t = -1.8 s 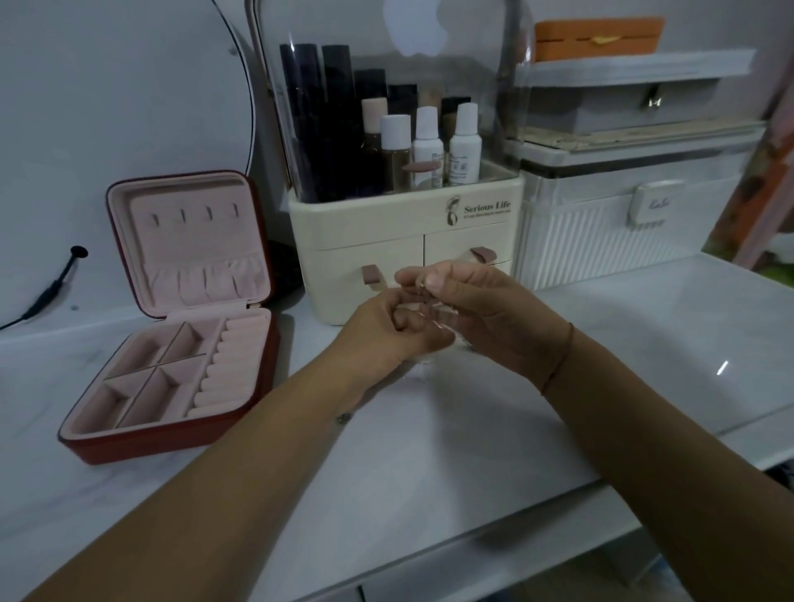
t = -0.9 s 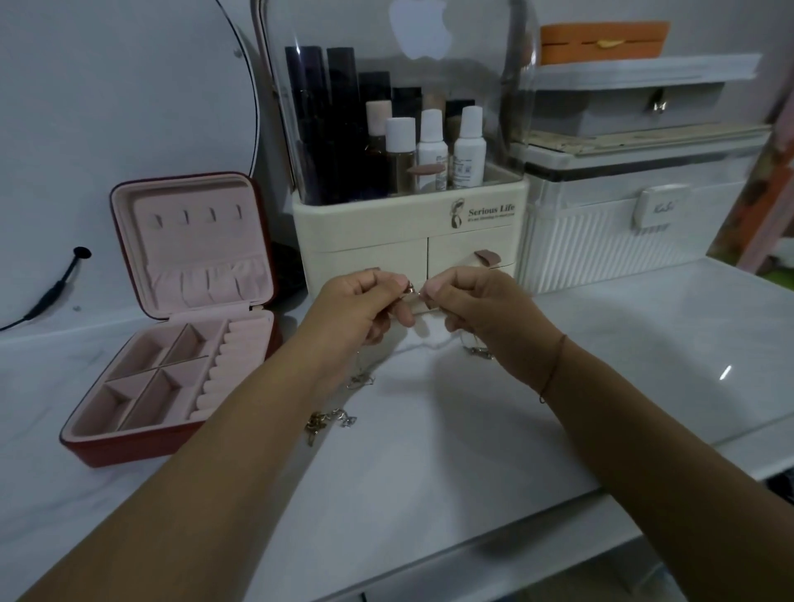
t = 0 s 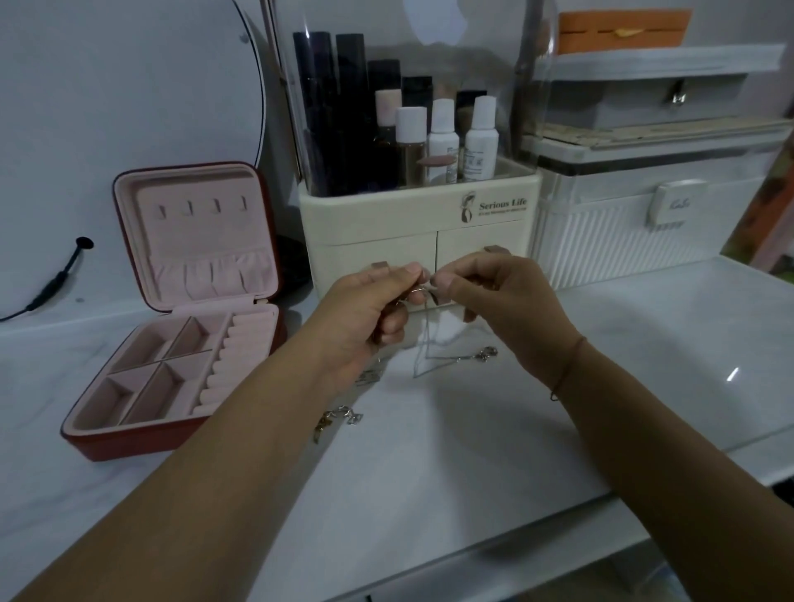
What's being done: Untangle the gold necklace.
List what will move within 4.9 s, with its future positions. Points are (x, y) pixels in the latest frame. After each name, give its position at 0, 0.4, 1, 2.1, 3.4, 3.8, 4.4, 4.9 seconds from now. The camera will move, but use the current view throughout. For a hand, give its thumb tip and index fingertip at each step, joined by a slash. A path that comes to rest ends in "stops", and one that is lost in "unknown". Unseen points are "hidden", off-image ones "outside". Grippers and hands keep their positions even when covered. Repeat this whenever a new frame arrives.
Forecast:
thin chain necklace with pendant: (424, 304) (423, 318) (441, 303) (438, 308) (445, 317) (452, 310) (446, 326) (447, 325)
left hand: (417, 268)/(429, 282) (417, 270)/(432, 277) (421, 276)/(434, 280) (428, 274)/(435, 276) (443, 287)/(448, 292) (422, 279)/(426, 282) (447, 289)/(445, 285) (433, 285)/(432, 280)
right hand: (439, 278)/(435, 281) (423, 309)/(413, 313) (443, 272)/(436, 278) (438, 276)/(435, 277) (447, 287)/(445, 304) (449, 288)/(463, 307) (450, 290)/(438, 297) (450, 287)/(453, 298)

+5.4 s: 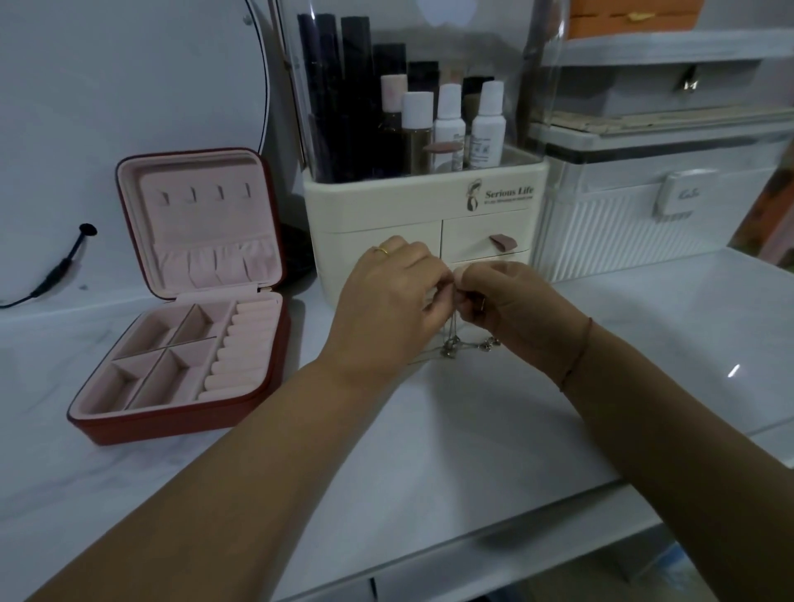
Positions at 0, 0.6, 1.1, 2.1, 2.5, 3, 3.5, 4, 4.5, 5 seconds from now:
left hand: (446, 275)/(438, 283) (443, 289)/(447, 297) (441, 289)/(447, 288) (434, 288)/(436, 294) (449, 281)/(447, 276) (430, 276)/(426, 276) (430, 270)/(436, 269) (438, 275)/(443, 272) (440, 279)/(445, 280) (458, 278)/(456, 261)
right hand: (455, 283)/(458, 296) (443, 286)/(444, 296) (448, 283)/(447, 291) (444, 290)/(441, 296) (456, 276)/(452, 289) (450, 281)/(450, 302) (442, 276)/(438, 274) (448, 283)/(444, 284) (450, 284)/(458, 286) (459, 278)/(468, 287)

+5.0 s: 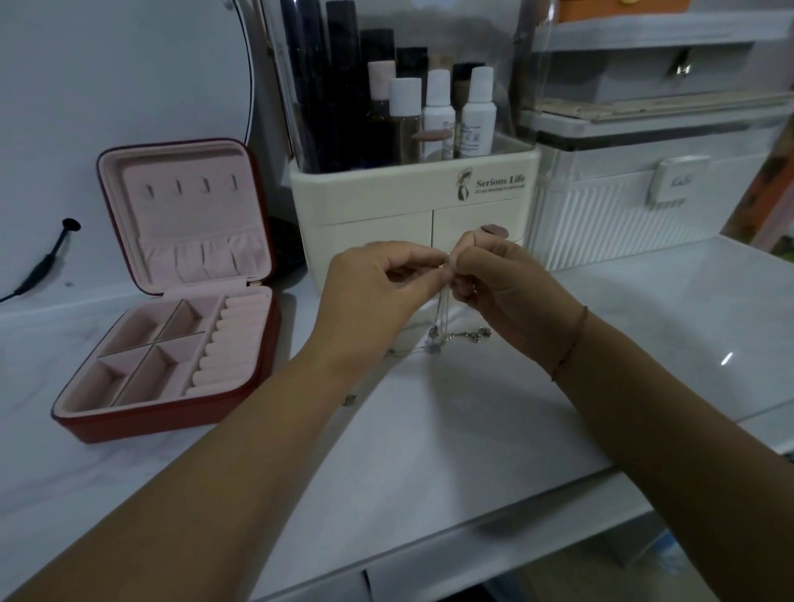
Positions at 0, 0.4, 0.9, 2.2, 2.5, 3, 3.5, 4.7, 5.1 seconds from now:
thin chain necklace with pendant: (443, 308) (440, 307) (434, 309) (435, 307) (433, 314) (434, 313) (427, 302) (438, 302) (411, 337)
left hand: (449, 268)/(447, 251) (443, 266)/(445, 254) (432, 272)/(438, 268) (426, 271)/(435, 273) (428, 277)/(437, 285) (414, 253)/(415, 264) (321, 168)/(331, 185) (236, 132)/(280, 106) (218, 229)/(252, 197)
right hand: (450, 268)/(459, 278) (448, 269)/(467, 278) (443, 276)/(453, 281) (441, 283)/(457, 287) (441, 284)/(455, 290) (440, 292)/(458, 297) (446, 296)/(465, 296) (456, 288)/(441, 300) (477, 305)/(466, 324)

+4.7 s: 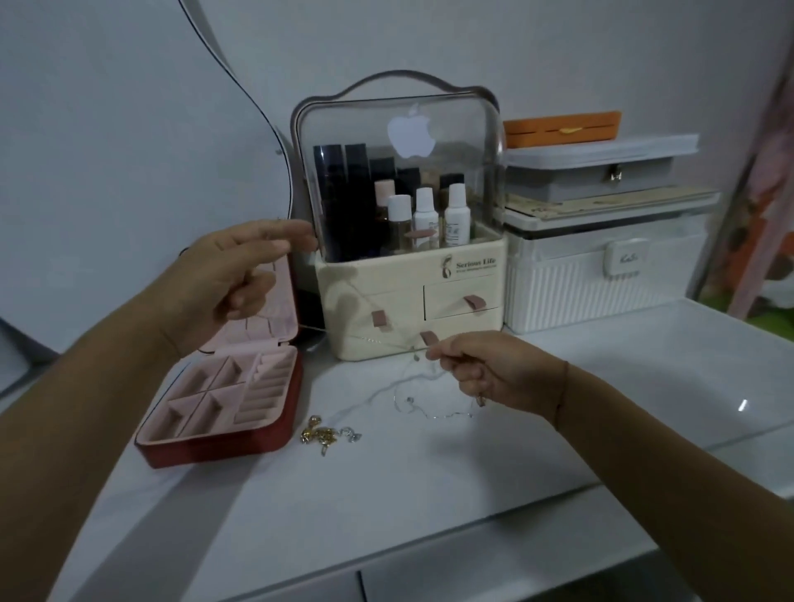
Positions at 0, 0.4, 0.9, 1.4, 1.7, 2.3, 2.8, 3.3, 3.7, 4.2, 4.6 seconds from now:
thin chain necklace with pendant: (416, 359) (395, 384) (400, 423) (432, 438) (437, 435) (439, 435) (435, 403) (427, 383) (437, 387) (428, 372) (429, 382)
left hand: (281, 247)/(310, 228) (265, 308)/(288, 286) (246, 424)/(256, 430) (299, 440)/(317, 431) (434, 432)/(424, 421) (435, 418)/(432, 424) (422, 383)/(429, 398) (417, 371)/(432, 382) (431, 378)/(436, 379) (422, 367)/(424, 365) (423, 371)/(422, 360)
right hand: (440, 347)/(428, 357) (456, 361)/(447, 376) (522, 376)/(519, 376) (527, 385)/(515, 377) (449, 417)/(436, 409) (442, 428)/(439, 425) (446, 409)/(435, 405) (441, 359)/(436, 368) (440, 354)/(436, 362) (446, 345)/(442, 379) (442, 365)/(431, 358)

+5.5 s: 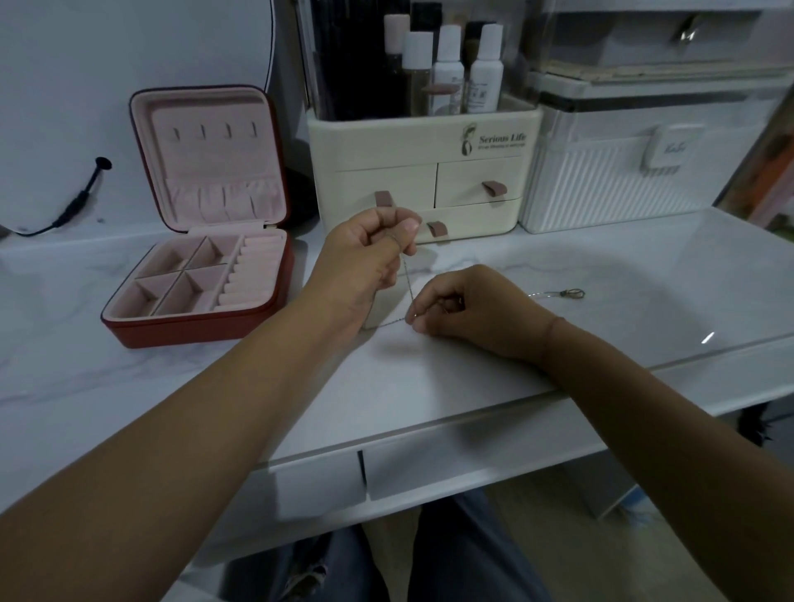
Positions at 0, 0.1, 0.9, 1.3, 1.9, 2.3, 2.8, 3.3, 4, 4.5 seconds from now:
thin chain necklace with pendant: (409, 298) (412, 293) (446, 258) (439, 257) (442, 188) (456, 96) (448, 116) (463, 134) (440, 131) (454, 148)
left hand: (409, 226)/(419, 223) (396, 222)/(409, 219) (409, 249)/(436, 238) (429, 239)/(430, 238) (445, 146)/(444, 146) (463, 18)/(466, 27) (441, 33)/(441, 52) (412, 53)/(423, 76) (354, 130)/(359, 155) (375, 119)/(380, 137)
right hand: (415, 321)/(410, 319) (418, 312)/(412, 309) (444, 212)/(433, 203) (427, 220)/(420, 209) (443, 131)/(430, 123) outside (462, 11)/outside (493, 38)/(477, 30) (556, 62)/(539, 59) (558, 91)/(552, 82)

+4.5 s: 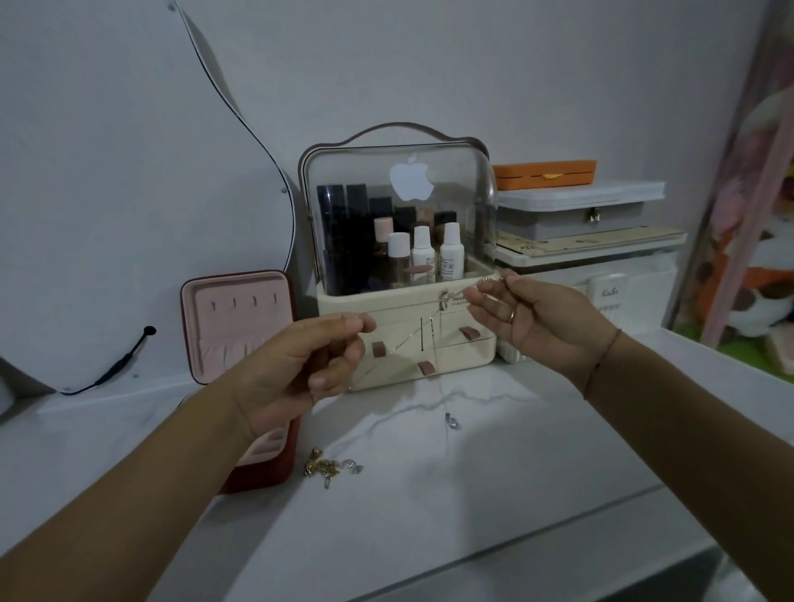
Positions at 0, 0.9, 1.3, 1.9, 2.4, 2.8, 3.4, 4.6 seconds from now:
thin chain necklace with pendant: (428, 328) (436, 373) (460, 399) (464, 431) (426, 413) (399, 378) (391, 456) (423, 465)
left hand: (369, 325)/(373, 331) (449, 452)/(427, 399) (451, 446)/(440, 425) (417, 399)/(419, 404) (293, 317)/(304, 303) (226, 383)/(230, 370) (220, 468)/(254, 432) (420, 466)/(418, 466)
right hand: (500, 277)/(494, 275) (483, 285)/(463, 287) (519, 331)/(504, 332) (533, 346)/(526, 344) (542, 352)/(533, 350) (557, 353)/(553, 350) (556, 365)/(545, 359) (427, 456)/(416, 453)

